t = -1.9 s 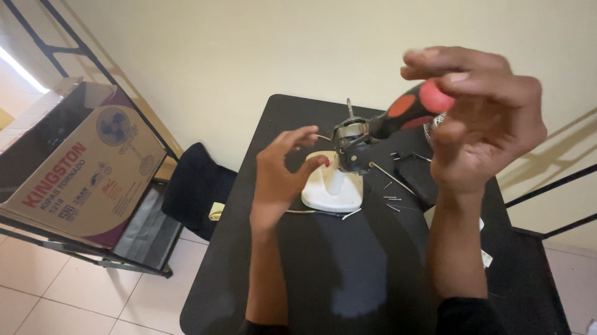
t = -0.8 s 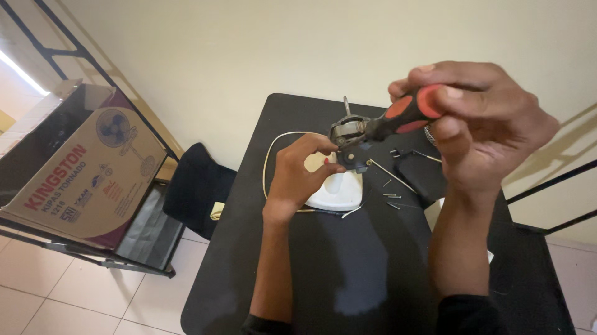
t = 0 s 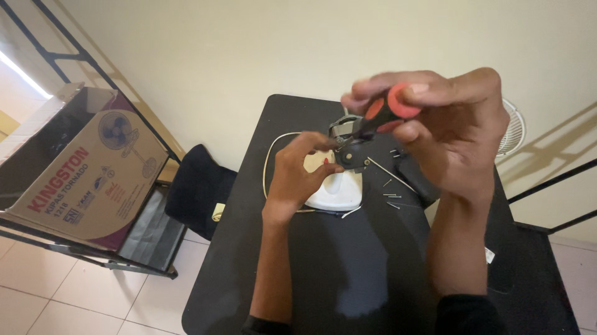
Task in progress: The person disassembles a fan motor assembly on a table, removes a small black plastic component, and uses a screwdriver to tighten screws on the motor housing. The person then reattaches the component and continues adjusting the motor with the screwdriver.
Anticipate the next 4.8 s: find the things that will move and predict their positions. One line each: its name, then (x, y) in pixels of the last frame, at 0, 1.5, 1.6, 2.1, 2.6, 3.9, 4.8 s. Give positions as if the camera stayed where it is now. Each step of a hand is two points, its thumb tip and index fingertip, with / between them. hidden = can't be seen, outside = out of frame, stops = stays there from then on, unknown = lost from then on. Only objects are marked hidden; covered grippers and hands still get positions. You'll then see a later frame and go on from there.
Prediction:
red and black screwdriver: (378, 117) (379, 123) (382, 121) (369, 138) (358, 118) (406, 222) hidden
left hand: (345, 167)/(334, 140) (357, 175)/(339, 122) (359, 175)/(340, 120) (358, 175)/(339, 120) (358, 176)/(337, 121) (352, 178)/(336, 116) (368, 178)/(340, 115)
right hand: (408, 126)/(409, 95) (383, 139)/(410, 92) (382, 136)/(415, 89) (362, 150)/(365, 112) (355, 127)/(358, 87) (381, 229)/(364, 202) (361, 240)/(349, 220)

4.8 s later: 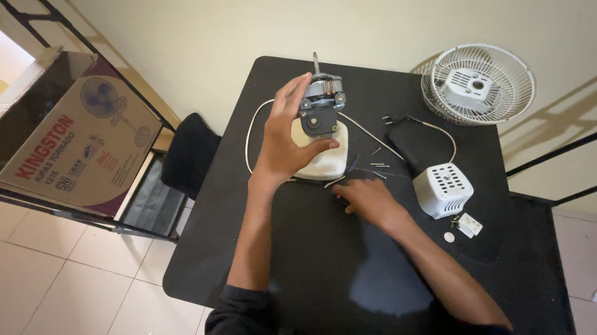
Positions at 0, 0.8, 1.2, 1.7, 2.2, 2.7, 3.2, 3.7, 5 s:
cream fan stand with exposed motor: (319, 130) (322, 132) (316, 133) (310, 124) (304, 114) (292, 120) (293, 145) (305, 159) (295, 156)
left hand: (342, 146)/(309, 75) (344, 142)/(308, 81) (327, 141)/(307, 81) (317, 132)/(287, 72) (274, 105)/(241, 81) (241, 99)/(233, 77) (236, 95)/(253, 75) (261, 98)/(284, 87) (251, 93)/(279, 82)
right hand: (347, 211)/(335, 191) (341, 146)/(344, 135) (324, 149)/(315, 123) (310, 140)/(312, 114) (292, 131)/(293, 121) (293, 133)/(284, 134) (284, 166)/(282, 145) (291, 183)/(297, 158) (277, 170)/(282, 139)

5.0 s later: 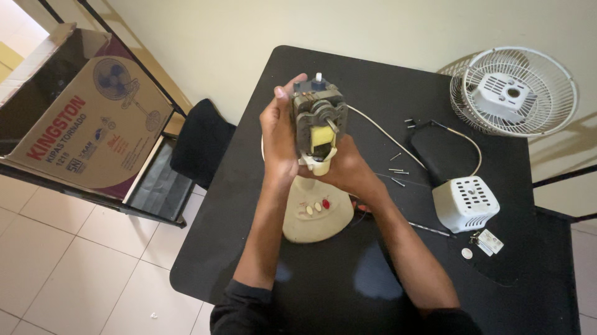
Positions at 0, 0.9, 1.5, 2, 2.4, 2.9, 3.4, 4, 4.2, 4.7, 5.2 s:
cream fan stand with exposed motor: (318, 158) (318, 153) (322, 149) stops
left hand: (278, 88)/(307, 76) (279, 87)/(304, 75) (311, 127)/(291, 79) (312, 124)/(301, 88) (312, 124)/(303, 89) (317, 126)/(308, 89) (314, 124)/(305, 87) (317, 131)/(308, 89) (320, 138)/(312, 95) stops
right hand: (297, 171)/(304, 139) (301, 174)/(308, 138) (339, 108)/(333, 66) (332, 108)/(322, 70) (329, 116)/(326, 69) (331, 116)/(333, 64) (335, 103)/(332, 68) (342, 117)/(337, 71) (345, 127)/(344, 72) (352, 124)/(340, 69) (353, 111)/(347, 74)

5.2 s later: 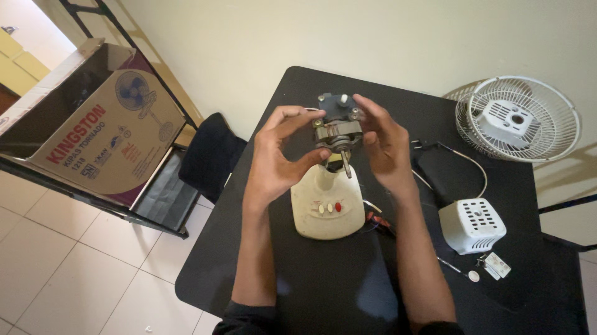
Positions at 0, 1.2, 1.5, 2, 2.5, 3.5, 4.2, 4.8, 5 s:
long silver screw: (406, 203) (406, 203) (406, 203) (406, 203) (406, 203) (394, 194) (365, 149) (362, 143) (363, 143)
left hand: (331, 156)/(324, 114) (336, 158)/(331, 120) (333, 156)/(328, 122) (335, 159)/(326, 122) (338, 160)/(323, 124) (391, 236)/(383, 211) (352, 151)/(349, 105) (343, 149)/(338, 95) (344, 153)/(336, 98)
right hand: (364, 132)/(359, 98) (357, 142)/(356, 110) (356, 140)/(357, 117) (352, 135)/(355, 113) (374, 172)/(374, 135) (402, 202)/(402, 199) (372, 157)/(379, 149) (369, 152)/(376, 147) (368, 152)/(376, 149)

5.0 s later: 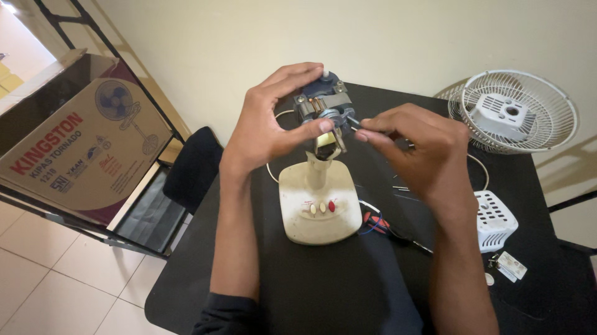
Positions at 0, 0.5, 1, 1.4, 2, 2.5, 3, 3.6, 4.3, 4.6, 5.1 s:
left hand: (333, 129)/(322, 72) (331, 139)/(323, 75) (329, 148)/(322, 71) (331, 150)/(323, 71) (330, 145)/(323, 72) (330, 140)/(323, 87) (332, 142)/(325, 91) (333, 142)/(327, 91) (335, 142)/(325, 83) (365, 168)/(364, 99) (449, 230)/(468, 208)
right hand: (360, 130)/(369, 126) (368, 136)/(364, 121) (373, 142)/(373, 137) (376, 133)/(376, 130) (367, 133)/(369, 129) (361, 130)/(363, 124) (353, 119)/(358, 114) (353, 125)/(357, 117) (401, 176)/(401, 169) (418, 191)/(419, 182) (423, 196)/(421, 193)

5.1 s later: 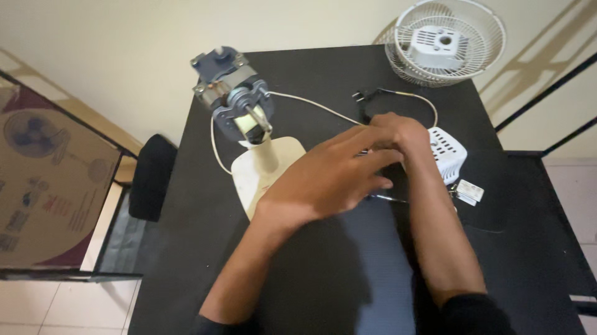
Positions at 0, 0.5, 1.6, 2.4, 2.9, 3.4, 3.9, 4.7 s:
long silver screw: hidden hidden hidden (328, 156) (213, 131) (208, 125) (210, 127) (220, 125)
left hand: (386, 185)/(398, 159) (361, 167)/(364, 139) (357, 169)/(371, 137) (312, 162)/(315, 153) (218, 137)/(169, 62) (225, 127)/(198, 76) (233, 127)/(199, 98) (228, 122)/(199, 107)
right hand: (375, 152)/(373, 149) (373, 149)/(373, 146) (359, 136)/(359, 137) (342, 152)/(337, 139) (246, 141)/(244, 126) (244, 131)/(243, 124) (248, 132)/(246, 120) (240, 123)/(249, 114)

